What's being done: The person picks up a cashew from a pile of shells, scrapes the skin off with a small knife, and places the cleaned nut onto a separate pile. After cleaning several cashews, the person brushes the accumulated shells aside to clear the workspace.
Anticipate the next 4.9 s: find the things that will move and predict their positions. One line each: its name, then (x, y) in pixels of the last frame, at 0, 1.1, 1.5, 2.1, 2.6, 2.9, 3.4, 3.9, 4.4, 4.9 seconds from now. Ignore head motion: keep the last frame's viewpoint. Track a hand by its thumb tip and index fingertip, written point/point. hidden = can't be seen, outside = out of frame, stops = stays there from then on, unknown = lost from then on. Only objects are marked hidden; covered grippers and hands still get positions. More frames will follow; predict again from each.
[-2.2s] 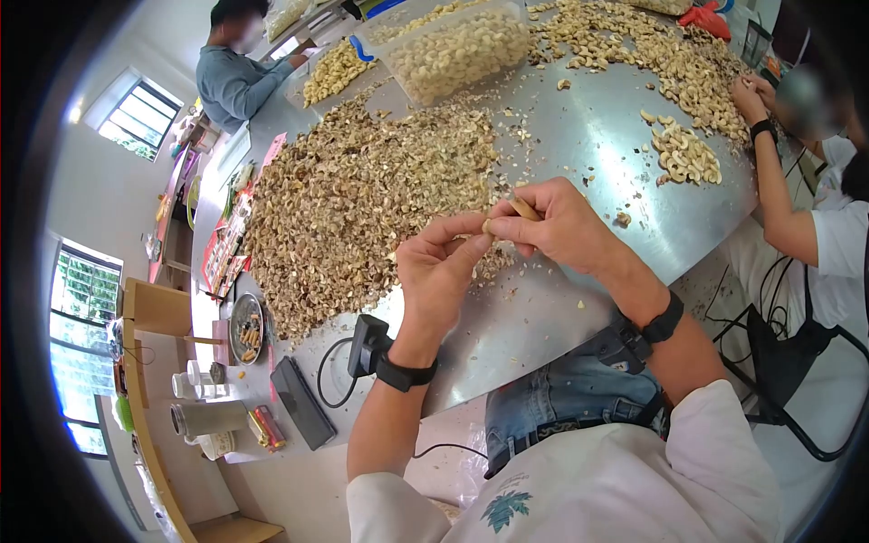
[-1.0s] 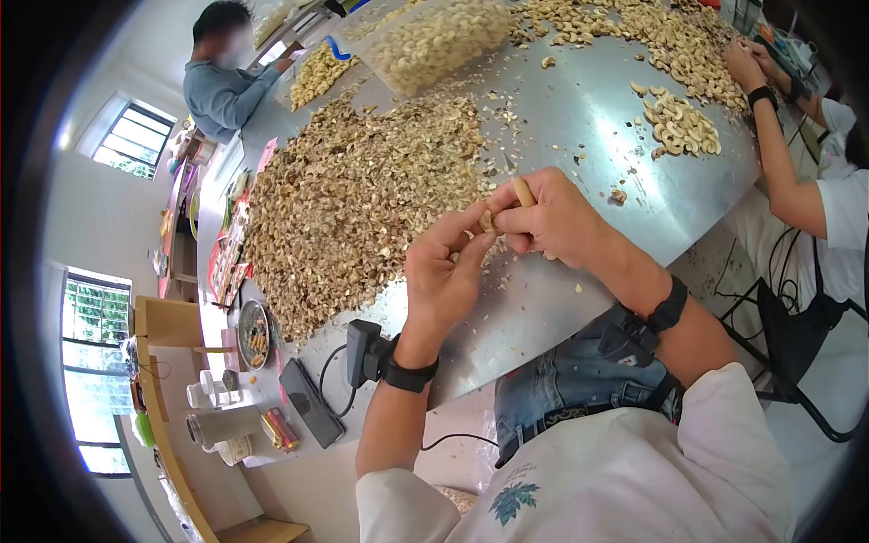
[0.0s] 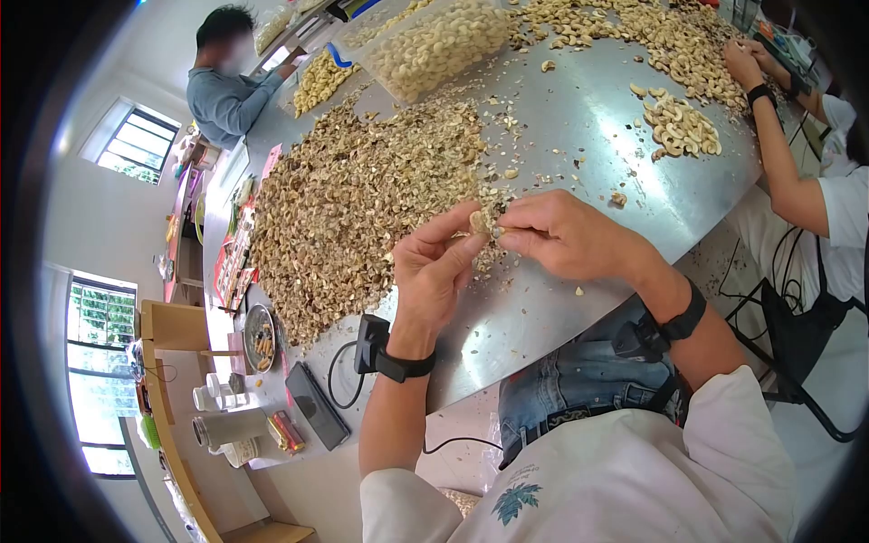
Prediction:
small wooden-handled knife: (508, 229) (523, 202) (533, 219) (496, 210) (485, 213) (480, 217) hidden hidden hidden hidden
single cashew nut: (479, 221) (486, 227) (498, 208) (467, 216) (463, 213) (465, 218) (461, 221) (450, 219) (458, 219) (459, 226)
left hand: (479, 241)/(474, 205) (485, 238)/(486, 217) (486, 237)/(464, 195) (469, 235)/(459, 206) (457, 227)/(455, 208) (462, 229)/(458, 214) (459, 231)/(454, 223) (449, 227)/(443, 223) (460, 230)/(455, 227) (468, 231)/(464, 234)
right hand: (509, 245)/(520, 241) (508, 211)/(507, 197) (504, 194)/(503, 207) (485, 222)/(492, 234) (493, 224)/(508, 227) (489, 228)/(505, 229) (490, 236)/(496, 227) (488, 230)/(484, 217) (492, 225)/(503, 225) (510, 203)/(528, 208)

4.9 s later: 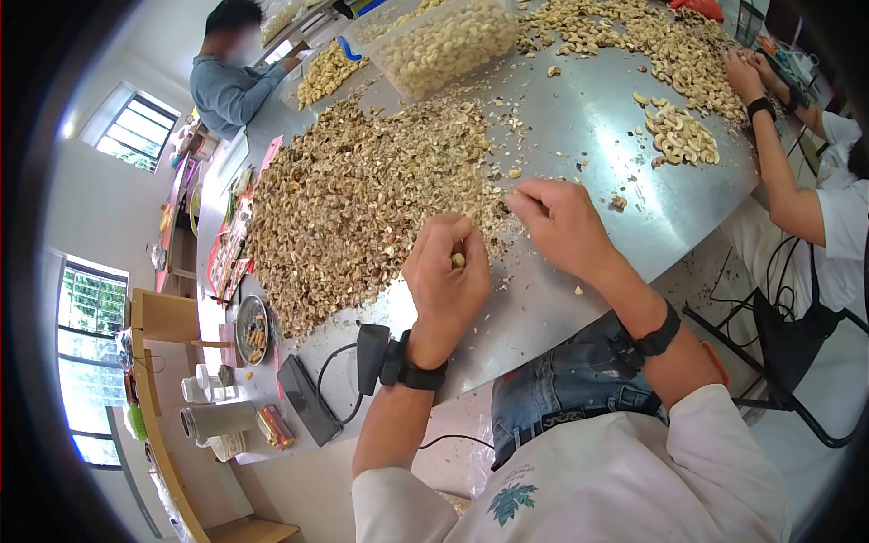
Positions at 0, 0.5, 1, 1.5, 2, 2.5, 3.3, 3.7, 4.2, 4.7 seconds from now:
small wooden-handled knife: hidden (513, 197) (520, 215) (481, 212) (482, 215) (483, 218) (513, 203) (514, 203) (499, 210) (484, 216)
single cashew nut: (466, 220) (482, 217) (470, 205) (460, 207) (461, 207) (464, 205) (462, 205) (494, 204) (470, 210) (468, 207)
left hand: (474, 226)/(471, 228) (478, 230)/(473, 226) (453, 212)/(467, 208) (442, 208)/(457, 208) (444, 210)/(457, 212) (443, 207)/(456, 211) (444, 209)/(457, 210) (478, 221)/(487, 206) (453, 209)/(467, 198) (461, 218)/(463, 192)
right hand: (516, 200)/(532, 206) (508, 204)/(510, 202) (494, 198)/(501, 218) (484, 224)/(498, 225) (491, 205)/(505, 212) (489, 229)/(497, 225) (503, 206)/(519, 209) (497, 213)/(517, 230) (495, 214)/(497, 233) (491, 222)/(505, 230)

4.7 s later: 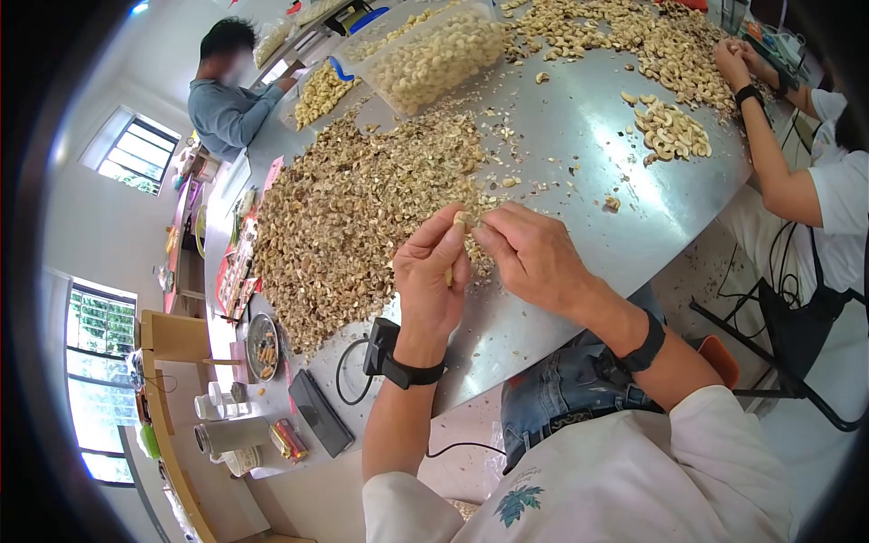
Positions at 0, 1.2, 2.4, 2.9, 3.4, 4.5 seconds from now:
small wooden-handled knife: (477, 227) (516, 205) hidden hidden hidden hidden
single cashew nut: (462, 219) (486, 224) (479, 222) (470, 225) stops
handful of peeled cashews: (449, 276) hidden hidden hidden (430, 257) (446, 276)
left hand: (455, 229)/(457, 204) (486, 238)/(481, 215) (474, 232)/(475, 225) (465, 235)/(461, 226) (465, 235)/(459, 225) (459, 232)/(464, 229)
right hand: (484, 232)/(498, 239) (491, 220)/(492, 226) (499, 220)/(502, 221) (493, 239)/(500, 235) (503, 225)/(510, 220) (497, 232)/(506, 228)

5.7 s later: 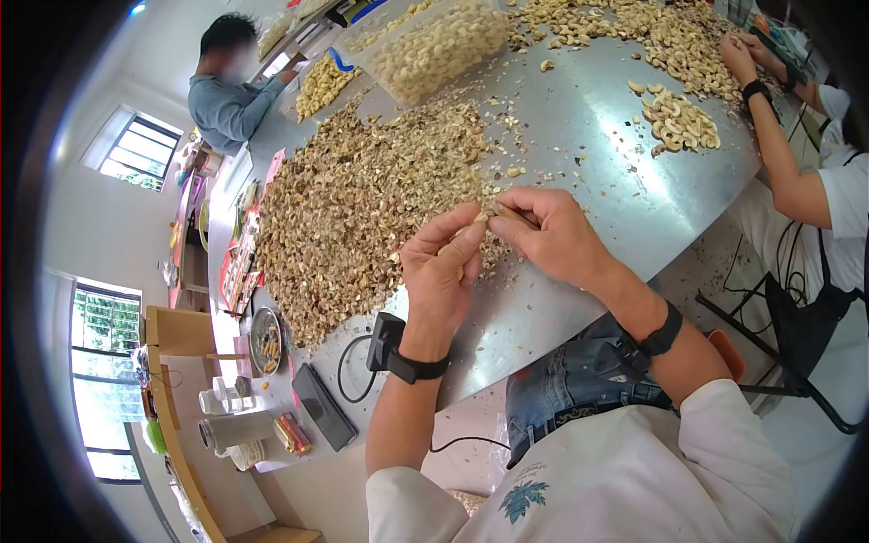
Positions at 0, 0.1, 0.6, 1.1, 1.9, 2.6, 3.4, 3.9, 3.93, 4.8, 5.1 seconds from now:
single cashew nut: (482, 217) (482, 216) (493, 224) (495, 221) (483, 215) (478, 216) (480, 225) (489, 220) (489, 221) (503, 211) (493, 226)
left hand: (472, 228)/(472, 207) (473, 228)/(473, 206) (479, 235)/(481, 214) (487, 231)/(488, 216) (479, 230)/(472, 214) (475, 231)/(467, 218) (476, 232)/(469, 218) (488, 233)/(465, 201) (489, 235)/(465, 201) (491, 236)/(456, 194) (491, 242)/(479, 218)
right hand: (495, 224)/(504, 228) (497, 221)/(494, 216) (506, 218)/(515, 229) (503, 221)/(499, 218) (501, 222)/(503, 223) (502, 235)/(487, 207) (517, 206)/(509, 185) (512, 238)/(497, 209) (512, 239)/(496, 209) (514, 216)/(510, 208) (506, 223)/(506, 222)

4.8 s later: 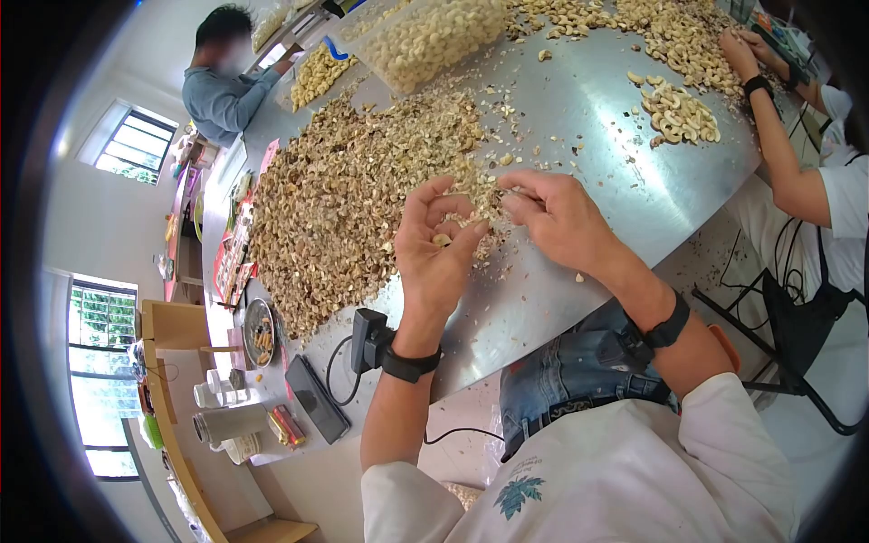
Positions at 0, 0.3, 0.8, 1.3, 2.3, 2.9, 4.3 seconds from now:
small wooden-handled knife: (517, 195) (507, 204) (488, 205) (504, 187) (476, 207) (490, 195) (482, 205)
single cashew nut: (498, 200) (487, 215) (469, 203) (440, 195) (456, 200) stops
handful of peeled cashews: (443, 239) (447, 238) (441, 247) (435, 257) (441, 261) stops
left hand: (486, 226)/(450, 182) (486, 231)/(474, 207) (465, 216)/(465, 196) (437, 207)/(438, 179) (445, 210)/(447, 192) stops
right hand: (510, 205)/(505, 197) (501, 212)/(500, 211) (481, 211)/(480, 202) (502, 197)/(500, 185) (481, 217)/(487, 210) (494, 205)/(499, 198) (488, 217)/(498, 214)

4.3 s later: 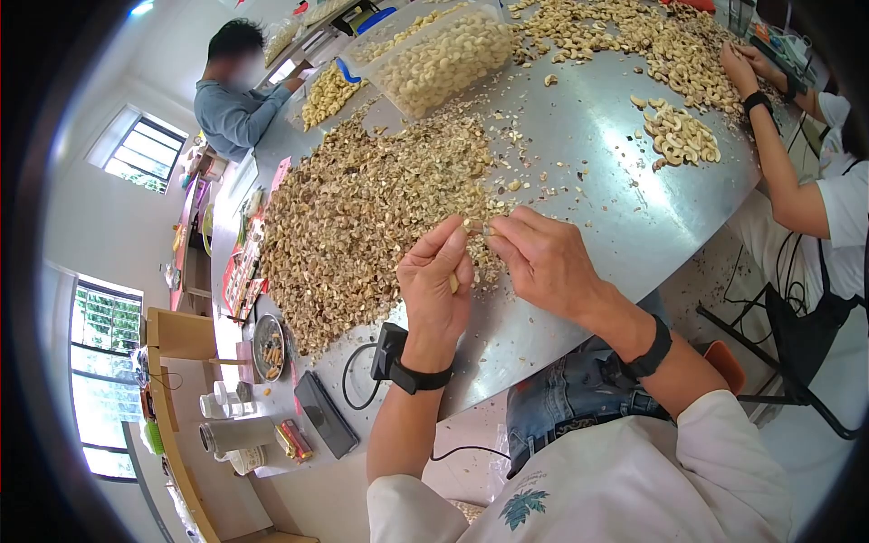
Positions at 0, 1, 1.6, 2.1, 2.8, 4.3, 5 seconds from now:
small wooden-handled knife: (492, 231) (513, 223) (512, 213) (559, 205) hidden (598, 141) (628, 151)
handful of peeled cashews: (454, 282) (451, 280) (455, 281) (426, 270) (369, 16) hidden hidden
left hand: (455, 234)/(457, 216) (444, 229)/(455, 217) (444, 225)/(467, 221) (413, 220)/(430, 220) outside (535, 468)/(529, 463) (536, 472)/(530, 464)
right hand: (498, 243)/(507, 239) (504, 229)/(513, 233) (502, 224)/(504, 225) (551, 209)/(551, 208) (579, 212)/(583, 206) (594, 155)/(596, 143) (716, 377)/(720, 363)

